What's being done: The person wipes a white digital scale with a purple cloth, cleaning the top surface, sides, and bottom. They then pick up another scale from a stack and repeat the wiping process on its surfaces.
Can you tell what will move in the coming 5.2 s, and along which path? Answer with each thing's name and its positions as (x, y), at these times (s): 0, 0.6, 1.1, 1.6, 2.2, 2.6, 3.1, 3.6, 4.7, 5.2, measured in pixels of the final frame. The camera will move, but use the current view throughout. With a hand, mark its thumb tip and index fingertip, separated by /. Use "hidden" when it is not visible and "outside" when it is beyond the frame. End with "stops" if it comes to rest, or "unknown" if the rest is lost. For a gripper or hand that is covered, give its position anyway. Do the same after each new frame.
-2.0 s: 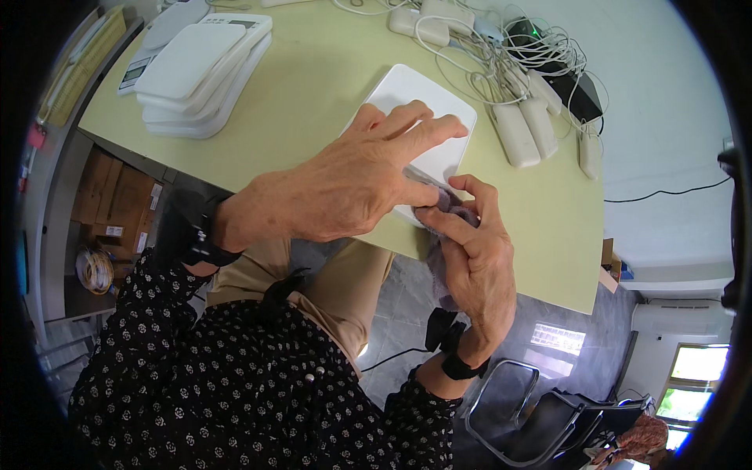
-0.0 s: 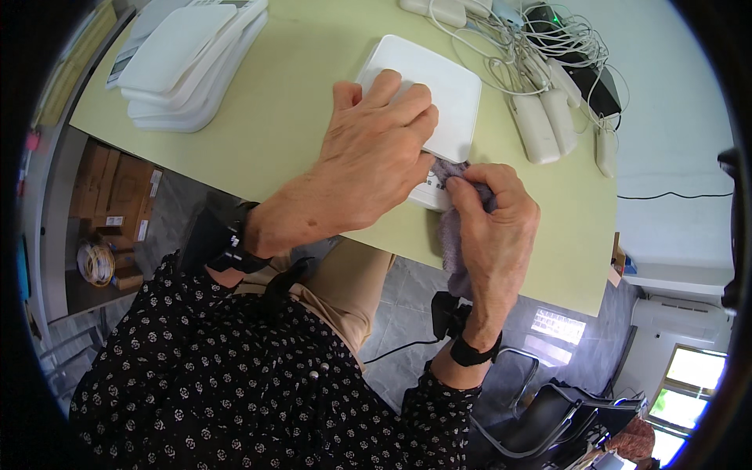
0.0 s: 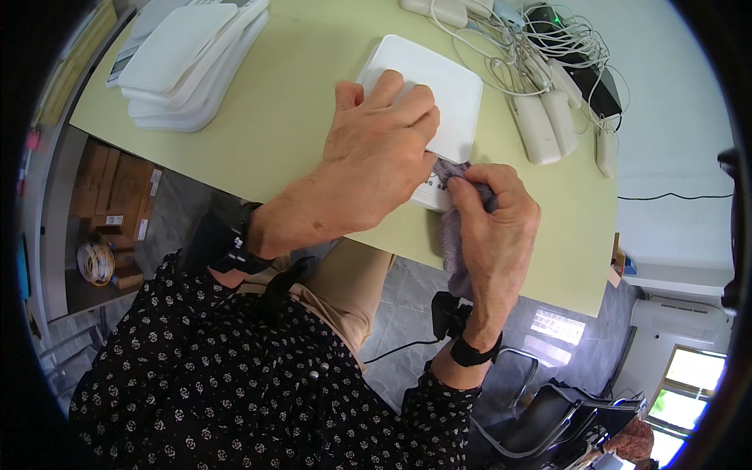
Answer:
white digital scale: (417, 115) (416, 113) (411, 116) (409, 115) (406, 114) (401, 107) (393, 109) (384, 117) (386, 114) (385, 138)
purple cloth: (456, 223) (470, 227) (473, 221) (474, 210) (468, 227) (477, 213) (474, 196) (468, 173) (444, 226) (456, 225)
left hand: (415, 161)/(427, 123) (415, 159)/(426, 127) (416, 155)/(425, 125) (418, 153)/(425, 125) (417, 150)/(419, 127) (417, 141)/(416, 119) (402, 149)/(407, 121) (395, 163)/(396, 135) (382, 86)/(384, 47) (315, 180)/(361, 90)
right hand: (458, 186)/(468, 181) (470, 168)/(473, 166) (478, 153)/(480, 154) (484, 127)/(483, 125) (466, 160)/(467, 159) (467, 144)/(466, 145) (462, 120)/(464, 119) (459, 99)/(459, 94) (456, 162)/(452, 161) (471, 153)/(470, 148)

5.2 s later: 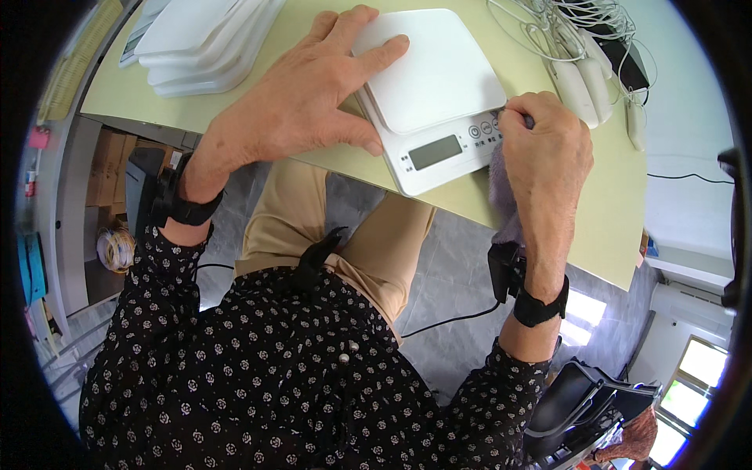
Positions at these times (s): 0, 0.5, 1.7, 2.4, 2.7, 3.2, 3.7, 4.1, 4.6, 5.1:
white digital scale: (430, 94) (444, 103) (454, 93) (489, 98) (492, 99) (484, 95) (455, 77) (453, 68) (470, 67) (474, 73)
purple cloth: (503, 186) (500, 213) (473, 229) (479, 222) (461, 217) (442, 278) (473, 278) (484, 222) (472, 232) (471, 228)
left hand: (356, 138)/(403, 45) (407, 167)/(422, 66) (434, 142)/(429, 67) (443, 156)/(464, 44) (438, 137)/(456, 53) (411, 116)/(442, 44) (395, 73)/(404, 8) (424, 33)/(385, 10) (423, 7)/(415, 30) (431, 17)/(423, 45)
right hand: (516, 112)/(514, 108) (500, 143)/(499, 135) (491, 178)/(496, 169) (509, 176)/(516, 163) (483, 169)/(489, 153) (460, 254)/(475, 236) (483, 260)/(499, 228) (518, 189)/(537, 155) (522, 211)/(547, 170) (523, 208)/(526, 180)

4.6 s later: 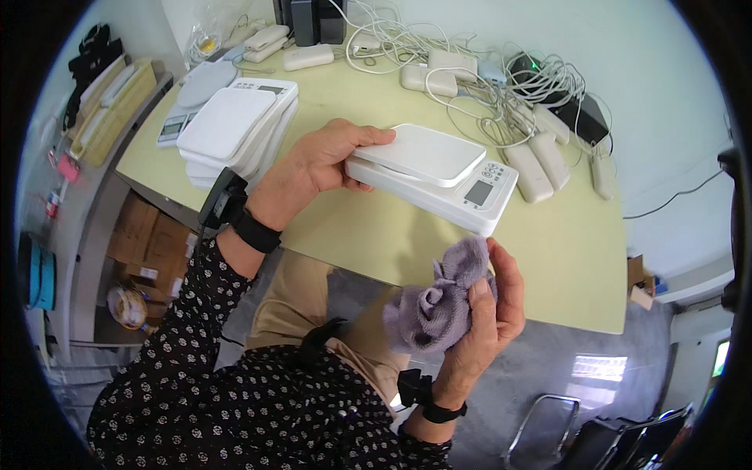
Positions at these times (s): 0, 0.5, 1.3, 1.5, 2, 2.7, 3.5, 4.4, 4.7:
white digital scale: (432, 172) (434, 177) (445, 211) (442, 221) (420, 240) (422, 199) (425, 199) (434, 166) (418, 161)
purple cloth: (438, 303) (441, 302) (425, 326) (426, 331) (425, 348) (418, 274) (394, 330) (461, 296) (423, 296)
left hand: (392, 127)/(389, 147) (397, 136)/(395, 159) (396, 142)/(409, 158) (390, 151)/(405, 169) (392, 164)/(417, 168) (398, 149)/(405, 127) (366, 133)/(381, 135) (373, 204)/(422, 179) (381, 216)/(384, 151)
right hand: (477, 280)/(497, 244) (481, 279)/(484, 256) (467, 282)/(472, 266) (466, 285)/(470, 271) (471, 285)/(477, 262) (418, 307)/(415, 274) (406, 329)/(452, 290) (487, 218)/(475, 199) (442, 229)/(447, 211)

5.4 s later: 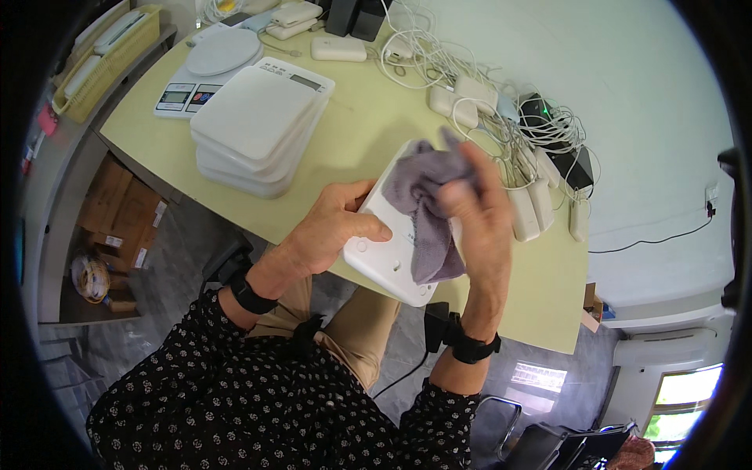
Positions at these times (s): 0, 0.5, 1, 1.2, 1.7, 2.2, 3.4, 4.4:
white digital scale: (402, 223) (406, 223) (407, 222) (402, 217) (408, 217) (408, 211) (408, 207) (403, 231)
purple cloth: (428, 202) (439, 195) (439, 233) (413, 209) (390, 235) (405, 257) (412, 259) (451, 251)
left hand: (385, 231)/(401, 202) (383, 225)/(399, 180) (380, 202)/(386, 179) (374, 194)/(381, 173) (375, 206)/(379, 181) (381, 205)/(382, 173) (376, 198)/(379, 165) (370, 213)/(384, 183)
right hand: (439, 182)/(462, 149) (447, 203)/(439, 173) (447, 261)/(440, 227) (391, 252)/(393, 225) (374, 267)/(377, 244) (393, 300)/(385, 272) (396, 297)/(389, 277) (439, 280)/(439, 262)

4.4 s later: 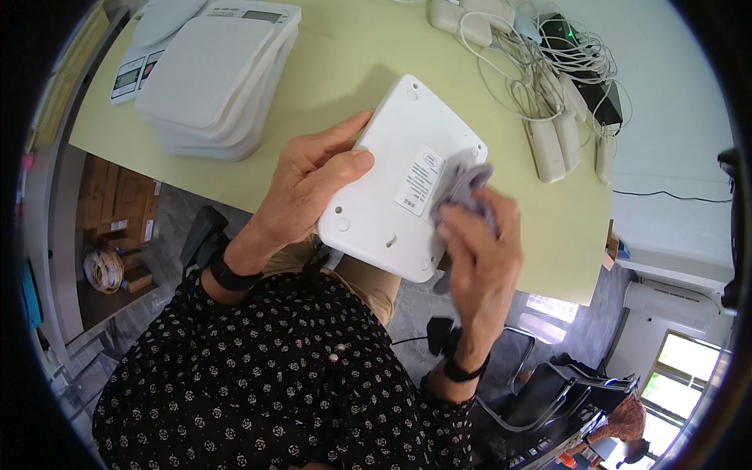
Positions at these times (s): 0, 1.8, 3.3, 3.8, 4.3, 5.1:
white digital scale: (403, 179) (400, 206) (418, 177) (406, 170) (413, 166) (417, 161)
purple cloth: (463, 200) (478, 137) (350, 201) (413, 154) (485, 215) (390, 202)
left hand: (359, 160)/(376, 119) (367, 184)/(391, 139) (365, 140)/(399, 132) (362, 136)/(386, 119) (378, 174)/(380, 117) (370, 154)/(377, 111)
right hand: (450, 234)/(448, 215) (464, 164)/(466, 148) (363, 246)/(340, 224) (396, 199)/(387, 175) (473, 213)/(482, 201) (385, 251)/(378, 237)

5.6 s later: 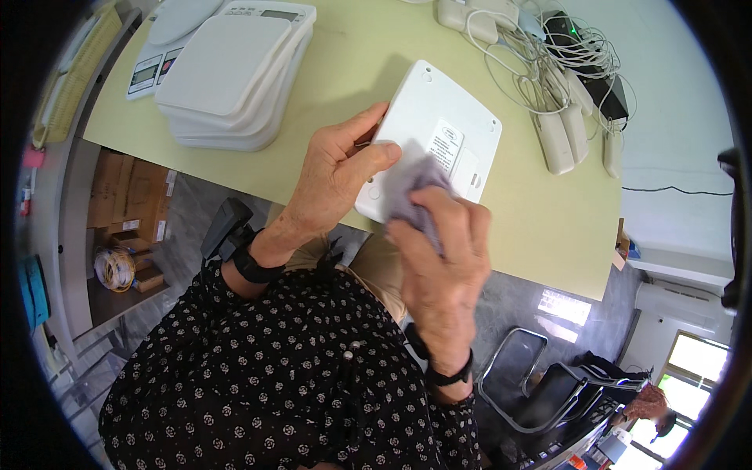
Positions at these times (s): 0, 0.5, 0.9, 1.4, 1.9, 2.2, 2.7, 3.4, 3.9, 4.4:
white digital scale: (429, 147) (425, 157) (421, 163) (423, 156) (421, 163) (425, 161) (429, 162) (425, 165) (427, 170) (420, 147)
purple cloth: (414, 197) (474, 200) (480, 150) (436, 136) (488, 155) (489, 182) (482, 293) (452, 185) (436, 207) (441, 166)
left hand: (386, 148)/(395, 105) (387, 152)/(396, 107) (385, 154)/(398, 108) (382, 153)/(394, 111) (385, 156)/(399, 111) (384, 150)/(395, 111) (384, 153)/(395, 110) (387, 164)/(397, 119) (392, 168)/(406, 123) (392, 142)/(401, 115)
right hand: (406, 241)/(399, 223) (464, 212)/(465, 200) (470, 186)/(467, 173) (425, 191)/(420, 178) (483, 164)/(484, 152) (456, 190)/(489, 161) (469, 319)/(514, 233) (451, 141)/(453, 105) (436, 200)/(437, 157) (443, 122)/(442, 94)

